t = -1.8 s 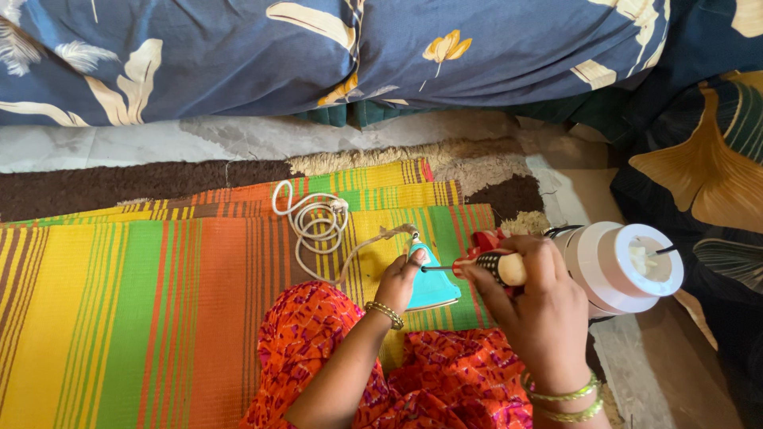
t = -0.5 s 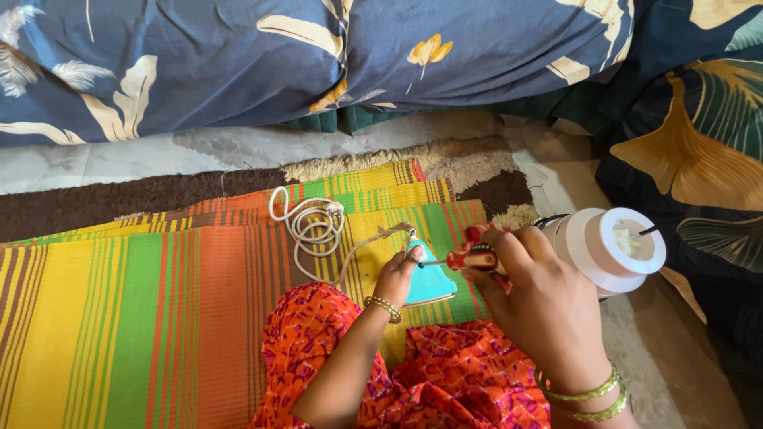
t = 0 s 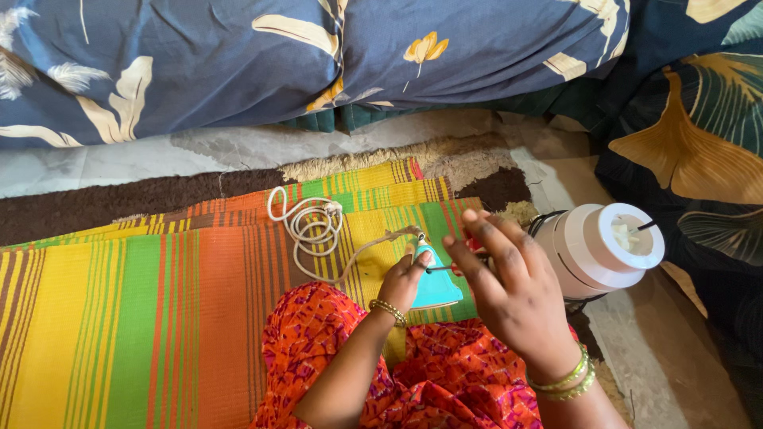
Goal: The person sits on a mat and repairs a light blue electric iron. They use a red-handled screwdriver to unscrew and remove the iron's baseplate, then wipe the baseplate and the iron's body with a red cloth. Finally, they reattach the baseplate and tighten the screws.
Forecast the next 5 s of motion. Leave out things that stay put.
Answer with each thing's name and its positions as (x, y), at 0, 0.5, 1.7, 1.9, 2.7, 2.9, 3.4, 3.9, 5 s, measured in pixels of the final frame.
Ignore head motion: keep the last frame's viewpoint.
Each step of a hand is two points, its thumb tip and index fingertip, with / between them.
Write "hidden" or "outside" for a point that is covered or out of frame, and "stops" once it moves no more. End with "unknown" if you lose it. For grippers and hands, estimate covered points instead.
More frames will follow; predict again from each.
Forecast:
light blue electric iron: (434, 279) (428, 274) (439, 285) (441, 284) (434, 281) (437, 276) (436, 265) (426, 222) (414, 238)
red-handled screwdriver: (459, 268) (460, 259) (477, 265) (476, 275) (518, 279) (532, 277) (544, 281) (528, 231) (461, 204)
left hand: (426, 253)/(423, 272) (416, 248)/(417, 264) (438, 258)/(426, 275) (438, 259)/(426, 277) (424, 254)/(421, 264) (427, 250)/(420, 262) (429, 240)/(417, 256) (413, 189)/(407, 209) (401, 211)/(405, 221)
right hand: (471, 260)/(454, 233) (463, 271)/(472, 250) (451, 265)/(493, 229) (458, 283)/(487, 246) (507, 283)/(554, 262) (519, 284)/(570, 266) (528, 289)/(577, 275) (523, 224)/(564, 195) (445, 221)/(474, 167)

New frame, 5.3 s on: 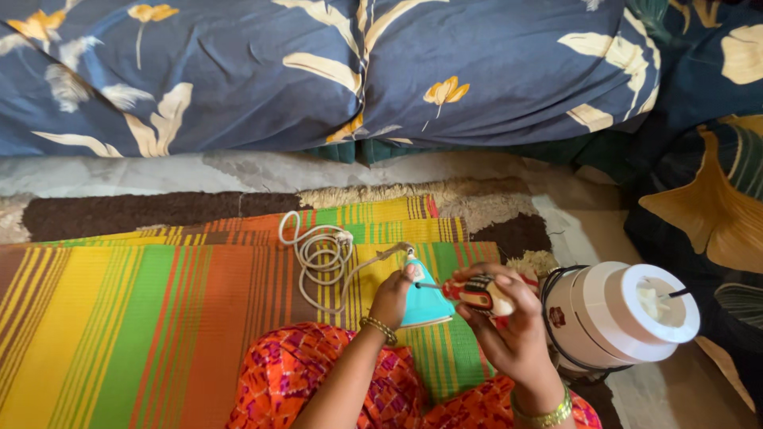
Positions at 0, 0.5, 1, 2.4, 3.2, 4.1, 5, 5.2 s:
light blue electric iron: (424, 297) (430, 300) (434, 307) (427, 298) (418, 296) (392, 277) (406, 269) (405, 268)
red-handled screwdriver: (469, 292) (479, 294) (479, 315) (443, 305) (567, 270) (448, 257) stops
red patterned cloth: (520, 284) (520, 284) (520, 284) (520, 284) (520, 284) (520, 284) (509, 302) (481, 324)
left hand: (410, 266)/(416, 279) (418, 272)/(416, 290) (427, 277)/(419, 299) (420, 269)/(419, 289) (403, 268)/(412, 278) (365, 257)/(375, 251) (393, 288)/(399, 257) (390, 281)/(397, 255)
right hand: (458, 308)/(495, 275) (468, 309)/(521, 268) (476, 339)/(505, 315) (430, 316)/(442, 307) (644, 277)/(653, 277) (466, 306)/(487, 300) (481, 306)/(493, 307) (453, 324)/(449, 323)

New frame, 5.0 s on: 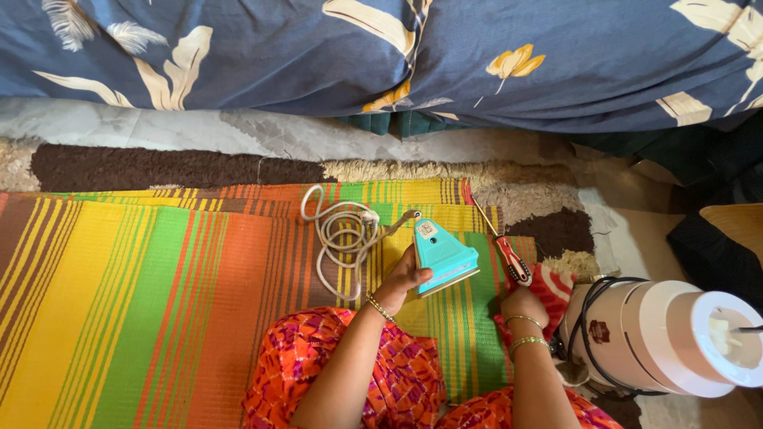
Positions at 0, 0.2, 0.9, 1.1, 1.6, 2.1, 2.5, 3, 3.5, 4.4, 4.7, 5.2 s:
light blue electric iron: (441, 254) (440, 253) (437, 244) (436, 244) (441, 246) (442, 251) (416, 240) (425, 248) (433, 259) (416, 252) (424, 260) (430, 268)
red patterned cloth: (544, 298) (516, 320) (466, 292) (480, 287) (479, 288) (478, 283) (458, 283) (468, 289) (486, 304) (473, 289) (484, 306) (495, 312)
left hand: (428, 275)/(432, 238) (425, 267)/(429, 237) (422, 261)/(424, 231) (422, 260)/(426, 236) (426, 261)/(433, 239) (427, 265)/(432, 238) (395, 248)/(414, 233) (398, 250)/(419, 247) (401, 245)/(419, 242) (399, 249)/(421, 247) (395, 249)/(418, 245) (396, 261)/(417, 252)
right hand: (505, 295)/(517, 296) (476, 311)/(472, 310) (453, 284)/(457, 283) (423, 296)/(432, 285) (423, 299)/(427, 286) (516, 254)/(509, 263) (415, 307)/(414, 309) (405, 306)/(422, 267) (455, 283)/(482, 259) (425, 281)/(438, 249) (446, 283)/(466, 256) (473, 276)/(488, 261)

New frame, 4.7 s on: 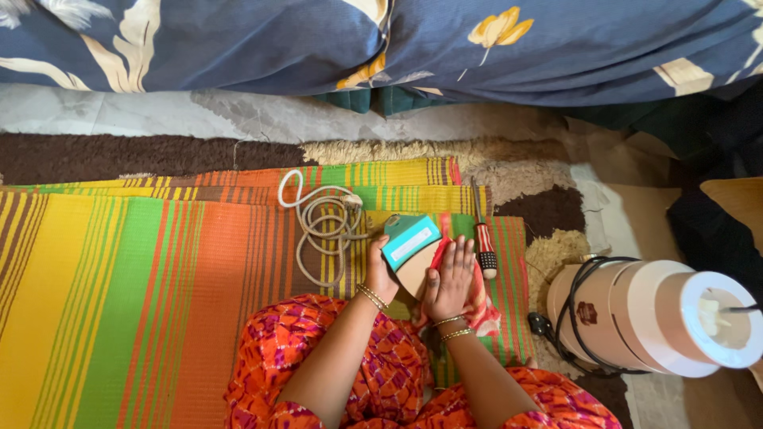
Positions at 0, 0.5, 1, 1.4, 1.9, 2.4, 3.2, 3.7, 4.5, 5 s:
light blue electric iron: (412, 247) (418, 255) (395, 241) (402, 249) (396, 256) (389, 252) (398, 259) (400, 260) (395, 253) (393, 252)
left hand: (382, 235)/(406, 232) (383, 248)/(405, 239) (386, 257)/(397, 252) (388, 263)/(399, 246) (376, 265)/(388, 251) (362, 250)/(373, 238) (370, 264)/(392, 244) (375, 264)/(397, 248) (366, 252)/(380, 236) (364, 253)/(376, 234)
right hand: (434, 269)/(454, 241) (462, 260)/(478, 246) (392, 312)/(412, 273) (429, 270)/(446, 240) (434, 277)/(431, 255) (437, 263)/(435, 254) (440, 262)/(433, 247) (440, 255)/(428, 252) (451, 259)/(448, 254) (438, 258)/(434, 263)

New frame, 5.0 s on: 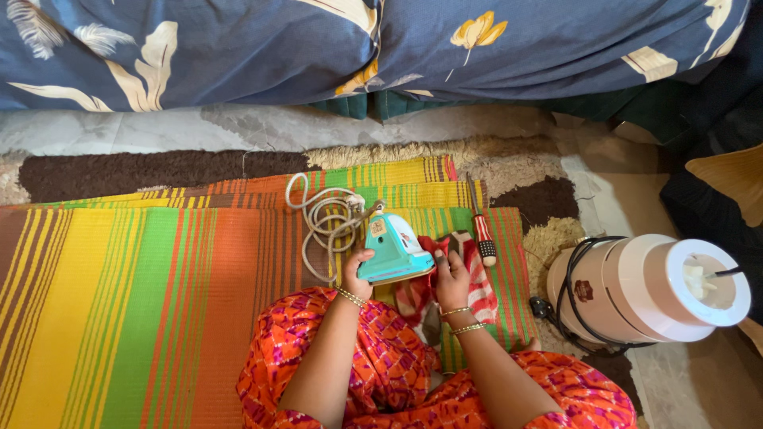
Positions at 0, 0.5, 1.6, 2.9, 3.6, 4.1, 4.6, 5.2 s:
light blue electric iron: (395, 250) (384, 244) (410, 239) (422, 259) (406, 240) (417, 254) (407, 260) (401, 275)
red patterned cloth: (459, 284) (447, 273) (444, 272) (452, 265) (543, 283) (513, 291) stops
left hand: (367, 252)/(378, 234) (362, 245)/(374, 233) (391, 239)/(402, 221) (436, 288)/(436, 257) (412, 279)/(406, 263) (416, 298)/(405, 286) (417, 307)/(413, 281) (390, 269)/(394, 236)
right hand: (438, 254)/(435, 260) (420, 261)/(427, 263) (438, 262)/(440, 259) (439, 267)/(449, 243) (617, 242)/(606, 254) (437, 264)/(451, 240) (418, 278)/(428, 247) (414, 270)/(423, 240)

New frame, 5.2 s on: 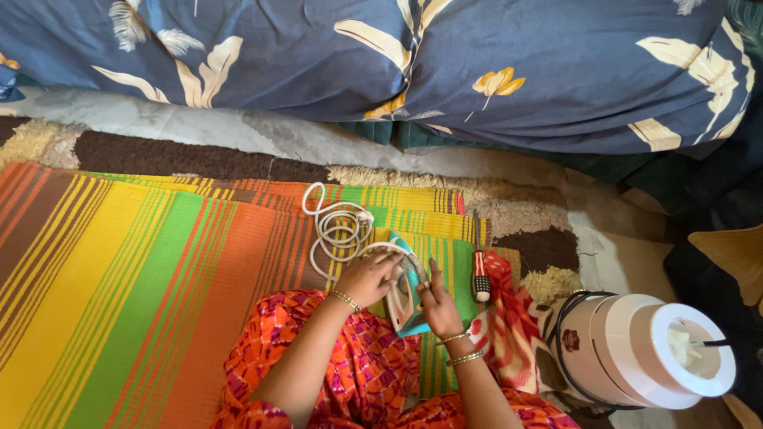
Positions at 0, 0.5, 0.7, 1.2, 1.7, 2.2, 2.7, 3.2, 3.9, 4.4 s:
light blue electric iron: (407, 290) (404, 287) (405, 287) (407, 283) (439, 273) (452, 276) (448, 283) (449, 288) (442, 294) (458, 286)
left hand: (397, 282)/(405, 250) (393, 239)/(391, 237) (390, 243)/(391, 239) (385, 264)/(389, 252) (415, 318)/(414, 292) (417, 299)/(416, 278) (429, 306)/(416, 297) (420, 307)/(414, 306) (404, 279)/(403, 264) (425, 300)/(433, 268)
right hand: (420, 287)/(432, 260) (423, 284)/(422, 266) (411, 286)/(422, 272) (410, 286)/(424, 274) (452, 273)/(464, 279) (458, 286)/(456, 283) (472, 283)/(477, 274) (467, 283)/(454, 263) (450, 287)/(463, 275) (469, 284)/(496, 277)

